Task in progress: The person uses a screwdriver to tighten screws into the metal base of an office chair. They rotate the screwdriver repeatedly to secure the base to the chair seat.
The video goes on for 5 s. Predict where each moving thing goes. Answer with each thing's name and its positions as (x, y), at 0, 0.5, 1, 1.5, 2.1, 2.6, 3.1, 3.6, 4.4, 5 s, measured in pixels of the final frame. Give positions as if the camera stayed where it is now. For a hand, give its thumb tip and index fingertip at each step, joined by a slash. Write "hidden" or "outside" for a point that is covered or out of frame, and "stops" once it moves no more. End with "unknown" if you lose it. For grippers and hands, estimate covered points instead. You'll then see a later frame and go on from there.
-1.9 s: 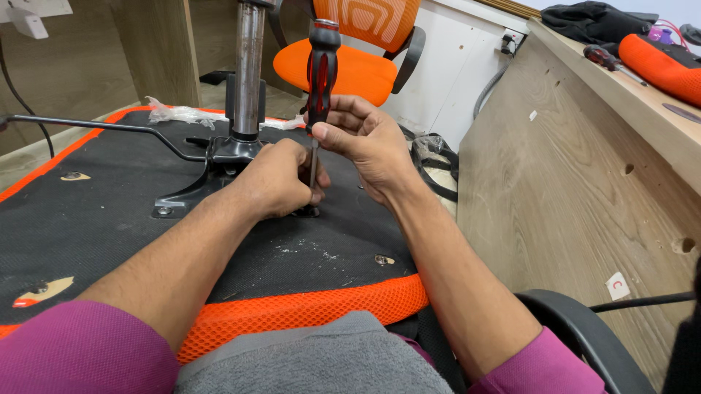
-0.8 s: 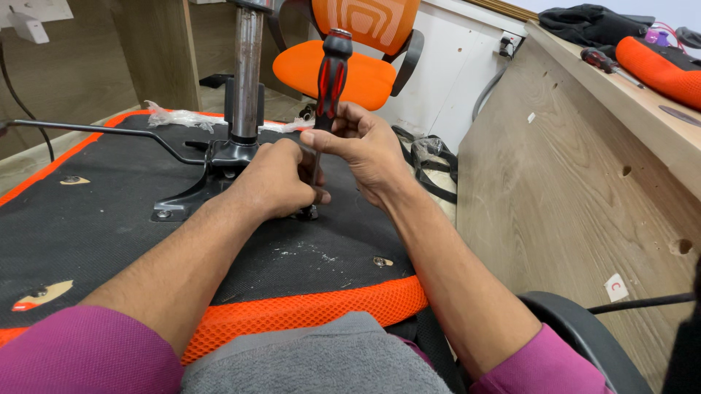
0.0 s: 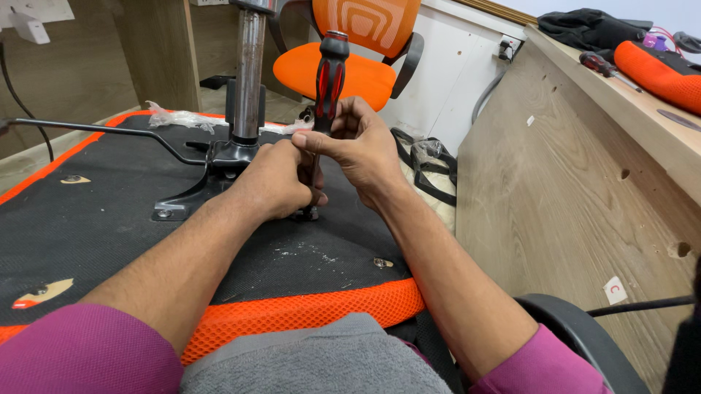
left hand: (312, 191)/(315, 186) (316, 196)/(319, 188) (310, 195)/(318, 190) (313, 197)/(316, 191) (321, 201)/(314, 187) (316, 199)/(318, 190) (315, 205)/(313, 194) (323, 204)/(311, 189) stops
right hand: (303, 139)/(326, 122) (315, 134)/(320, 113) (326, 122)/(319, 104) (308, 140)/(332, 121) (309, 142)/(332, 119) (319, 136)/(317, 112) (311, 135)/(323, 116) (307, 137)/(318, 117) (312, 138)/(322, 112) (321, 123)/(316, 99)

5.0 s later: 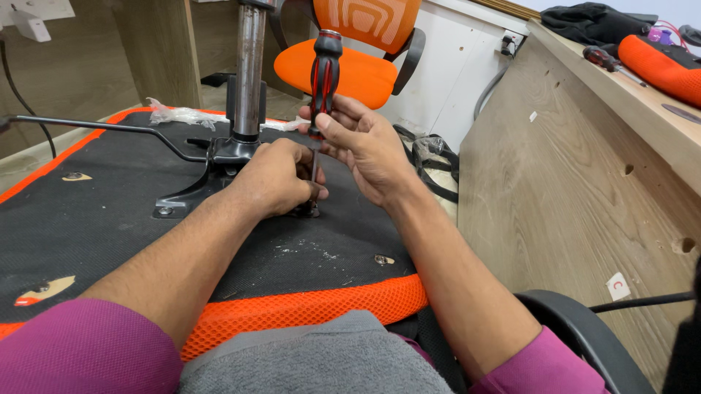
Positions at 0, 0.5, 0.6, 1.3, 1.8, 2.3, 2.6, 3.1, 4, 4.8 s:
left hand: (321, 197)/(315, 184) (320, 200)/(317, 187) (321, 201)/(316, 188) (317, 198)/(318, 186) (316, 209)/(313, 191) (317, 211)/(312, 190) (323, 209)/(312, 194) (321, 210)/(312, 196) stops
right hand: (321, 119)/(316, 95) (313, 130)/(314, 108) (315, 129)/(317, 106) (323, 127)/(319, 96) (315, 132)/(321, 105) (319, 125)/(314, 103) (317, 129)/(313, 108) (317, 128)/(312, 107) (315, 127)/(318, 111) (315, 132)/(314, 118)

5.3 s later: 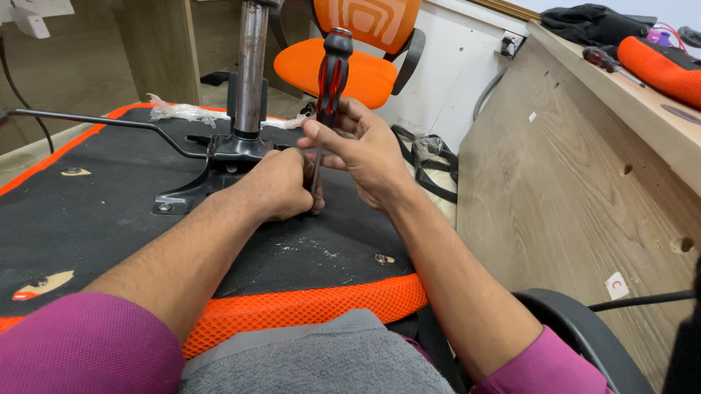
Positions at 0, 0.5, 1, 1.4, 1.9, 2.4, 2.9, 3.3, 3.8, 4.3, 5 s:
red and black screwdriver: (328, 106) (332, 109) (341, 113) (338, 111) (339, 109) (331, 107) (344, 115) (336, 108) (347, 112) (330, 109) (334, 110)
left hand: (311, 205)/(311, 205) (318, 215)/(311, 202) (326, 216)/(310, 200) (327, 213)/(312, 201) (327, 212)/(316, 204) (325, 216)/(314, 209) (325, 218)/(317, 205) (323, 221)/(317, 210) (323, 212)/(321, 200) stops
right hand: (311, 126)/(316, 108) (311, 130)/(318, 110) (326, 71)/(321, 83) (313, 56)/(335, 96) (313, 60)/(329, 95) (313, 50)/(320, 91) (331, 35)/(349, 80) (312, 35)/(329, 78) (334, 35)/(337, 77) (303, 35)/(334, 84) (311, 35)/(329, 77)

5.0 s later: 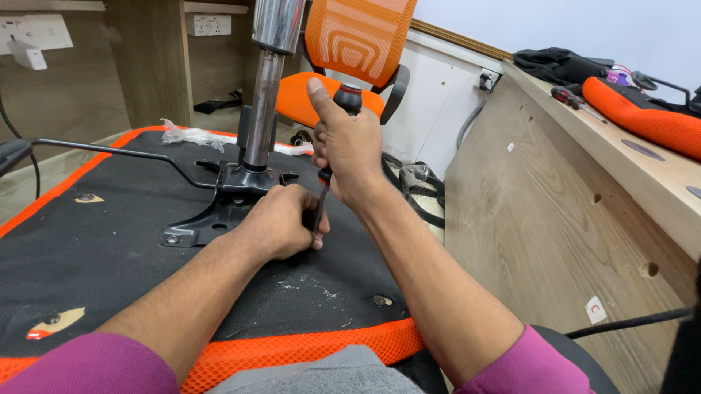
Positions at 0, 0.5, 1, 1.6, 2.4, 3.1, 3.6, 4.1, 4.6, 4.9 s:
red and black screwdriver: (333, 149) (342, 150) (334, 151) (331, 149) (327, 150) (319, 143) (338, 150) (333, 143) (302, 197) (302, 193)
left hand: (316, 241)/(319, 233) (319, 246)/(318, 232) (318, 246)/(314, 238) (321, 246)/(316, 240) (327, 243)/(312, 232) (320, 248)/(309, 237) (315, 245)/(315, 234) (318, 243)/(317, 229) (266, 186)/(190, 150) (276, 202)/(227, 181)
right hand: (314, 85)/(329, 121) (333, 79)/(338, 117) (309, 90)/(337, 133) (310, 87)/(323, 125) (299, 86)/(331, 127) (286, 88)/(306, 132) (316, 95)/(342, 132) (301, 125)/(317, 147) (306, 216)/(302, 200) (300, 209)/(286, 181)

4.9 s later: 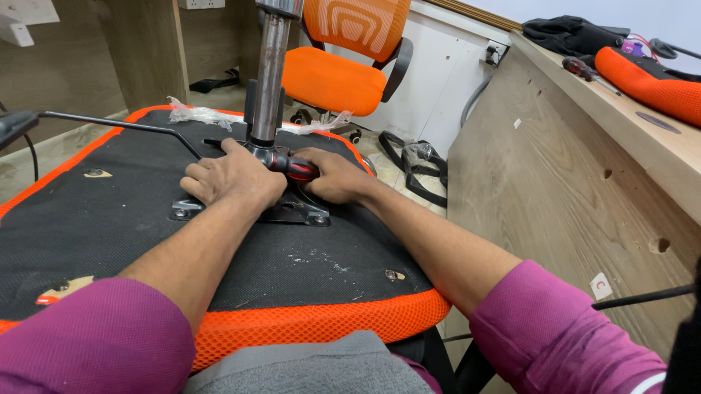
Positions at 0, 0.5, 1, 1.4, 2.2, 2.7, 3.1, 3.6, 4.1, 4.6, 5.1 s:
red and black screwdriver: (307, 171) (304, 151) (330, 158) (331, 153) (313, 146) (322, 160) (323, 159) (295, 159) (314, 175) (316, 173) (319, 178)
orange and black chair seat with metal base: (241, 201) (247, 197) (250, 199) (253, 192) (212, 184) (226, 187) (222, 191) (196, 196) (220, 202) (217, 199) (229, 204)
left hand: (281, 180)/(230, 159) (292, 187)/(225, 152) (324, 181)/(236, 146) (325, 186)/(247, 146) (248, 189)/(239, 135) (259, 195)/(254, 138) (241, 188)/(258, 131) (179, 186)/(214, 119) (213, 190)/(246, 134) (265, 162)/(251, 144) (274, 163)/(259, 145)
right hand: (305, 187)/(291, 158) (311, 176)/(289, 155) (324, 168)/(318, 171) (303, 151)/(311, 162) (301, 166)/(300, 150) (308, 176)/(316, 161) (310, 179)/(325, 171) (281, 184)/(301, 174) (296, 196)/(315, 181) (302, 195)/(314, 181) (310, 202)/(324, 181)

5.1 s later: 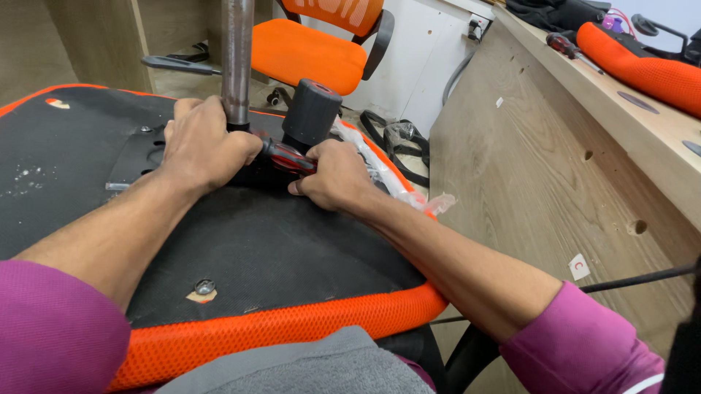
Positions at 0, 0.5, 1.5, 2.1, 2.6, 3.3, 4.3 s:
red and black screwdriver: (300, 164) (311, 169) (286, 147) (355, 106) (336, 103) (317, 98) (308, 101)
orange and black chair seat with metal base: (203, 195) (216, 186) (169, 195) (187, 190) stops
left hand: (251, 149)/(233, 129) (265, 165)/(249, 114) (239, 147)/(179, 93) (315, 210)/(316, 202) (313, 208)/(299, 203) (313, 199)/(299, 193) (318, 202)/(299, 200)
right hand: (291, 190)/(306, 167) (309, 189)/(314, 176) (265, 162)/(287, 173) (350, 89)/(334, 114) (321, 86)/(321, 98) (296, 63)/(307, 88) (280, 72)/(293, 112)

